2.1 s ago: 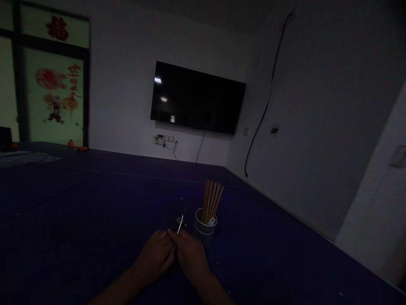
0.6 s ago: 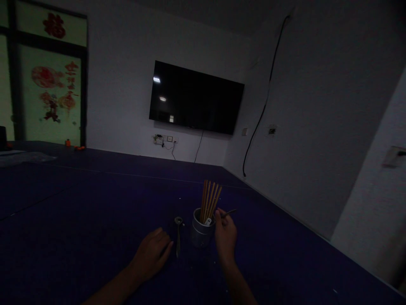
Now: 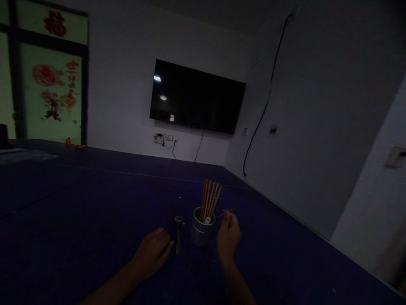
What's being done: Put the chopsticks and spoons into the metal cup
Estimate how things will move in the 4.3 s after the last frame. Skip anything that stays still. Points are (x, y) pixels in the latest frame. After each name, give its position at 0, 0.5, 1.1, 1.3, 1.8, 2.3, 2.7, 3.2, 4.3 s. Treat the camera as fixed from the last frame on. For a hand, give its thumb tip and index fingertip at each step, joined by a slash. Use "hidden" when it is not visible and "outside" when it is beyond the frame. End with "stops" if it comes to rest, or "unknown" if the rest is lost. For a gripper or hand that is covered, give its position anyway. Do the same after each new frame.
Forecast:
metal spoon: (178, 233) (178, 233) (178, 233) (178, 233) (178, 231) (179, 229) (177, 230) (159, 229) (185, 223)
left hand: (172, 243)/(170, 250) (172, 244)/(170, 252) (170, 242)/(169, 250) (170, 241)/(168, 249) (170, 241)/(168, 250) (170, 242)/(168, 251) (167, 242)/(173, 237) (164, 239)/(173, 234) (169, 240)/(173, 220)
right hand: (227, 212)/(221, 215) (228, 215)/(226, 212) (189, 226)/(187, 232) (179, 239)/(177, 245) (179, 245)/(179, 250) (185, 243)/(183, 250) (183, 240)/(178, 246) (176, 236)/(170, 243) (187, 236)/(181, 227)

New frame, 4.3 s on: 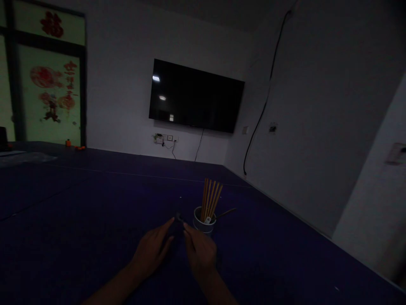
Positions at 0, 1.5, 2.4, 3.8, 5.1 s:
metal spoon: (185, 223) (213, 223) hidden hidden hidden
left hand: (170, 239)/(174, 220) (171, 242)/(178, 227) (173, 249)/(177, 244) (172, 251)/(181, 235) (170, 246)/(181, 228)
right hand: (187, 235)/(182, 226) (208, 216)/(207, 221) (166, 249)/(169, 254) (168, 244)/(170, 251) (218, 217)/(242, 212)

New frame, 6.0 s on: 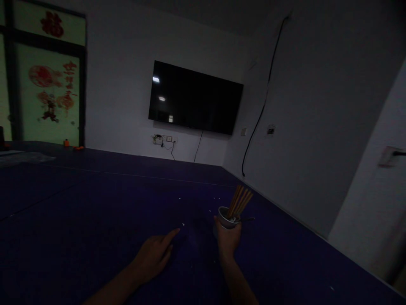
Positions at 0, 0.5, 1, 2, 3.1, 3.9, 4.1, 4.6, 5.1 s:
metal cup: (228, 223) (225, 225) (225, 225) (225, 225) (223, 221) (173, 228) (157, 212) (114, 206) (112, 207)
bunch of wooden chopsticks: (237, 205) (236, 205) (236, 205) (236, 205) (230, 202) (175, 204) (164, 190) (114, 183) (112, 184)
metal spoon: (244, 220) (242, 220) (239, 219) (239, 219) (239, 218) (192, 219) (171, 202) (125, 189) (123, 190)
white ceramic spoon: (233, 220) hidden hidden hidden hidden (183, 224) (165, 207) (122, 193) (121, 194)
left hand: (170, 247)/(179, 230) (170, 248)/(180, 233) (172, 248)/(178, 232) (170, 244)/(170, 251) (174, 248)/(176, 245) (176, 241)/(170, 214) (161, 222)/(151, 203) (123, 206)/(106, 200) (123, 207)/(107, 202)
right hand: (217, 215)/(233, 215) (217, 214)/(255, 219) (173, 242)/(173, 249) (173, 241)/(173, 254) (218, 222)/(214, 211) (176, 239)/(167, 228) (179, 243)/(166, 228) (182, 247)/(170, 249) (182, 247)/(170, 249)

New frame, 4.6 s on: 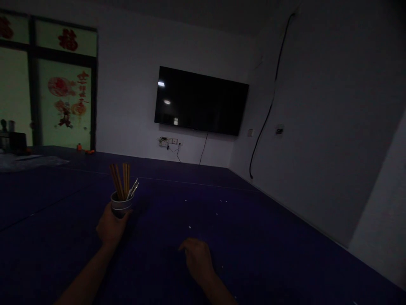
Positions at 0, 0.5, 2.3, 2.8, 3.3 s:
left hand: (131, 208)/(115, 202) (131, 209)/(116, 204) (121, 177)/(111, 178) (130, 186)/(110, 180) (129, 187)/(117, 187)
right hand: (188, 250)/(176, 252) (189, 251)/(177, 253) (194, 242)/(185, 247) (192, 242)/(184, 247) (191, 244)/(182, 248)

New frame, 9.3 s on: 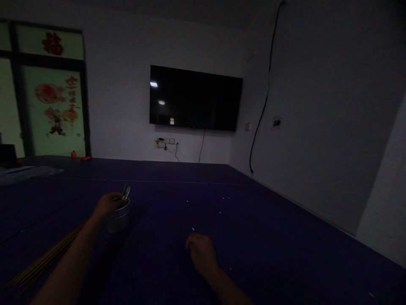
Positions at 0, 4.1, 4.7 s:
white ceramic spoon: (121, 201) (91, 236) (91, 236)
right hand: (194, 247)/(184, 250) (193, 247)/(184, 250) (200, 240)/(193, 247)

